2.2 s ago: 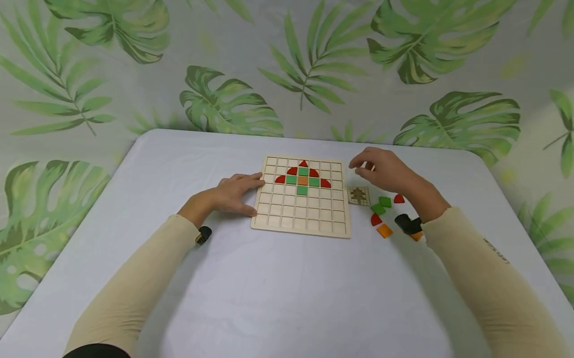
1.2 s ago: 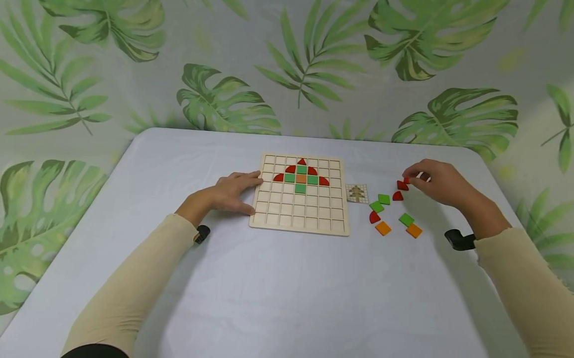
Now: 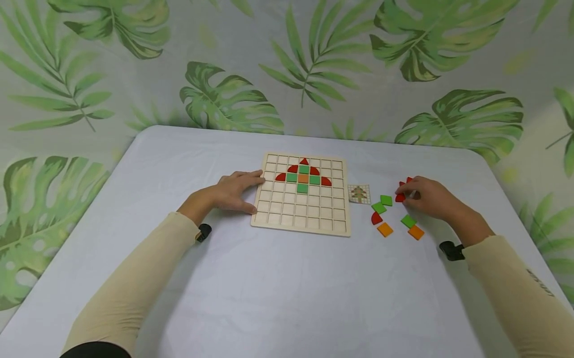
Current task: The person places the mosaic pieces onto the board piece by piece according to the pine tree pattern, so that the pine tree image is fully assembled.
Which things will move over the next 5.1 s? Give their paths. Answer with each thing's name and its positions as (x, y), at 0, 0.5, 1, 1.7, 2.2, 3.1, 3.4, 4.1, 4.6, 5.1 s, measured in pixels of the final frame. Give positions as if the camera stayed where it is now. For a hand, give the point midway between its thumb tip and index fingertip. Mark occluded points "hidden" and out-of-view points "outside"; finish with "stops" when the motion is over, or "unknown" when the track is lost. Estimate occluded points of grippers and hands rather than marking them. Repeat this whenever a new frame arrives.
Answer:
red quarter-circle tile: (400, 198) (404, 191) (401, 187) (374, 180) (340, 176) (294, 182) (288, 187) stops
right hand: (402, 199) (405, 194) (403, 189) (377, 182) (344, 177) (297, 183) (292, 187) stops

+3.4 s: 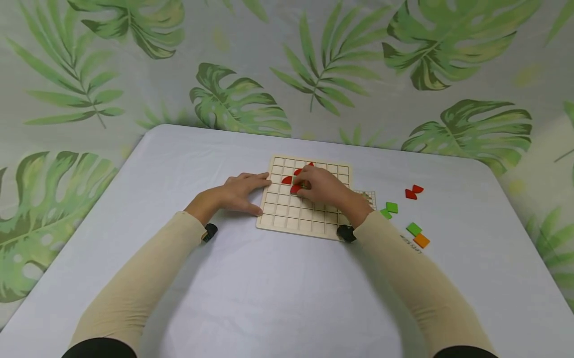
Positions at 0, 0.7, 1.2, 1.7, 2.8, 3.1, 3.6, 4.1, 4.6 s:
right hand: (299, 190) (300, 193) (300, 193) (300, 192) (379, 171) (402, 173) (413, 190) (412, 195) (405, 198)

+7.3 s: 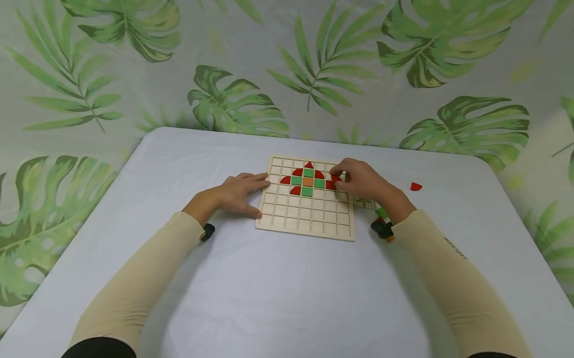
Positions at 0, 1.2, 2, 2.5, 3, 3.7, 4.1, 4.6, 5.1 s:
red quarter-circle tile: (335, 179) (318, 192) stops
right hand: (336, 179) (319, 193) (319, 193) (355, 179) (393, 179) (404, 192) (402, 198) (400, 204) (395, 207)

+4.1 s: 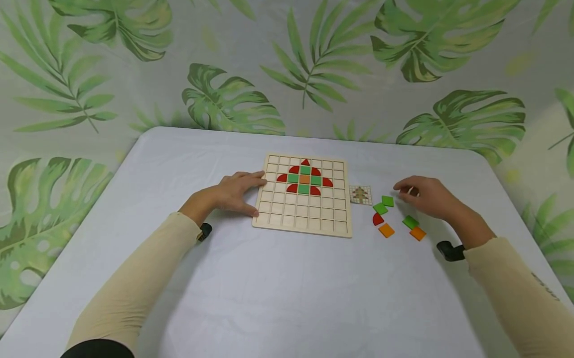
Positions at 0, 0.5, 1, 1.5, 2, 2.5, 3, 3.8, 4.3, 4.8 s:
orange square tile: (387, 230) (387, 230) (387, 230) (387, 230) (386, 228) (388, 225) (380, 215) (328, 202) (306, 202) (304, 200)
right hand: (399, 194) (396, 200) (391, 203) (394, 212) (387, 231) (389, 226) (382, 217) (331, 204) (309, 203) (307, 201)

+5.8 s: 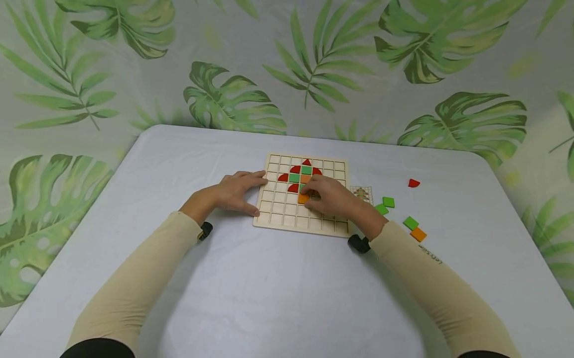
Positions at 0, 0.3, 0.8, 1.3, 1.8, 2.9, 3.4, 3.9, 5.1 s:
green square tile: (388, 202) (388, 202) (388, 202) (388, 202) hidden (389, 201) (388, 201) (394, 195) (350, 196)
right hand: (306, 200) (307, 200) (321, 194) (310, 201) (338, 189) (392, 202) (392, 202) (396, 197) (353, 197)

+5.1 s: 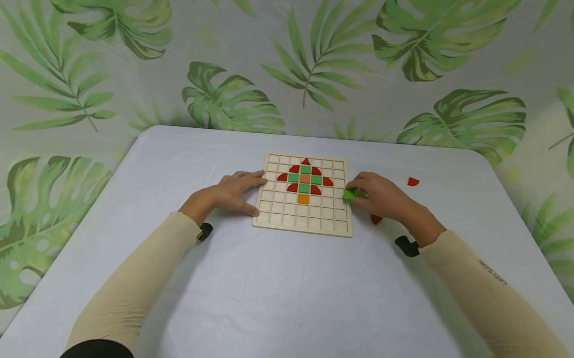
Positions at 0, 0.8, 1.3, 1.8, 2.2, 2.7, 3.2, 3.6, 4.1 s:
green square tile: (349, 195) (320, 197) (316, 201) stops
right hand: (352, 196) (323, 197) (319, 202) (318, 201) (319, 200) (326, 195) (362, 188) (386, 195) (386, 206)

